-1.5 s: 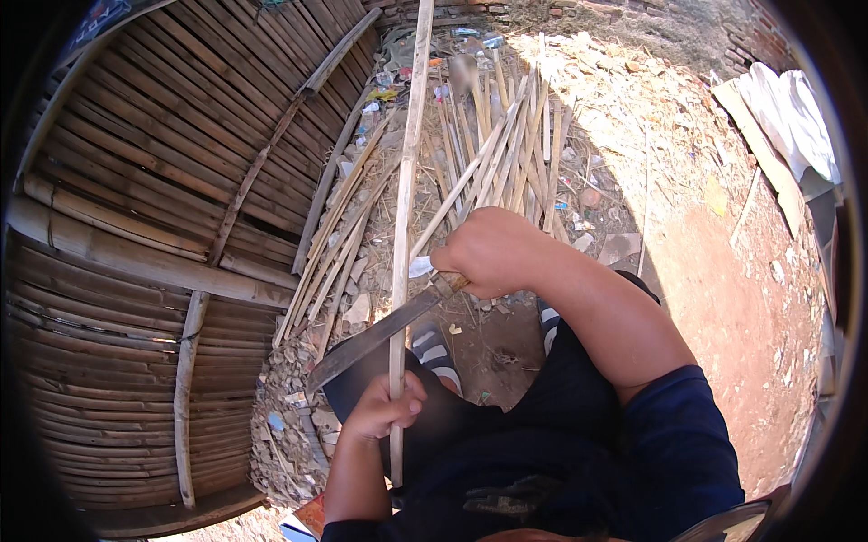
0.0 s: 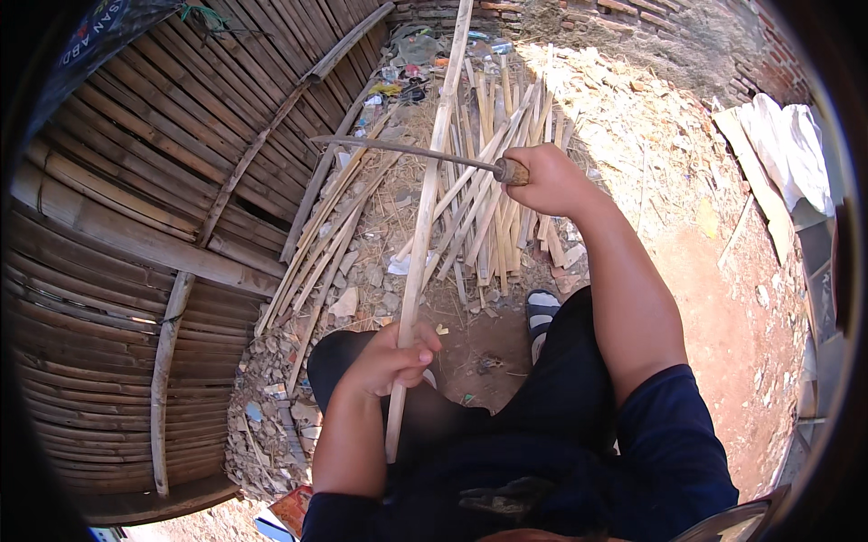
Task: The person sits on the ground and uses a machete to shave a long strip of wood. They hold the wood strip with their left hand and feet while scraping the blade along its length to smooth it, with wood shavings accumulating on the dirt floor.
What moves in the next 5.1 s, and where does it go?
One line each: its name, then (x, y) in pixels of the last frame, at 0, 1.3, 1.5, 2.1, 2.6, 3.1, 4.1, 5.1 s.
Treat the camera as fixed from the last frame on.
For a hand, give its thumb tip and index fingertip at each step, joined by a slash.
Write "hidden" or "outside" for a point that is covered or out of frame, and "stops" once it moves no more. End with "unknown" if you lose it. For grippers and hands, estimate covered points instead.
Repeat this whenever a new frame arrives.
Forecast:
machete with wooden handle: (420, 153) (402, 226) (416, 164) (395, 197) (407, 183) (412, 164) (372, 297) (385, 231)
long pale wood strip: (426, 217) (442, 194) (433, 187) (429, 180) (426, 175) (394, 187) (395, 272) (377, 272)
left hand: (428, 354)/(433, 346) (413, 370)/(400, 361) (411, 366)/(397, 357) (408, 366)/(396, 357) (405, 368)/(395, 358) (371, 415)/(336, 378) (352, 469)/(314, 435) (350, 465)/(319, 430)
right hand: (509, 199)/(506, 185) (497, 229)/(489, 215) (496, 209)/(490, 192) (487, 222)/(479, 202) (498, 208)/(493, 194) (507, 195)/(503, 176) (458, 277)/(453, 261) (477, 238)/(463, 227)

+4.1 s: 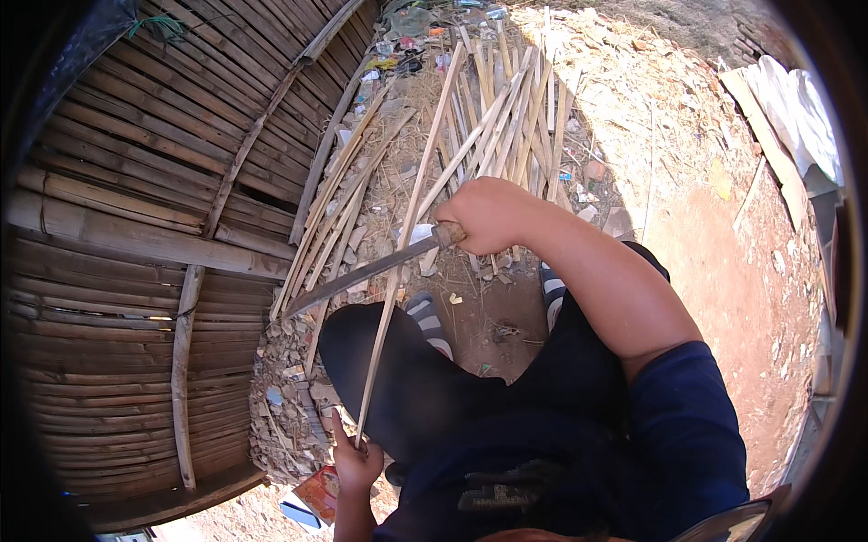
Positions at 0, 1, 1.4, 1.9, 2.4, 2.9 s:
machete with wooden handle: (378, 267) (388, 200) (389, 184) (381, 184) (371, 224) (380, 200)
long pale wood strip: (404, 241) (385, 242) stops
right hand: (465, 242)/(459, 225) (483, 201)/(469, 191) (484, 190)/(469, 179) (483, 189)/(475, 176) (474, 192)/(467, 182) (478, 188)/(471, 174)

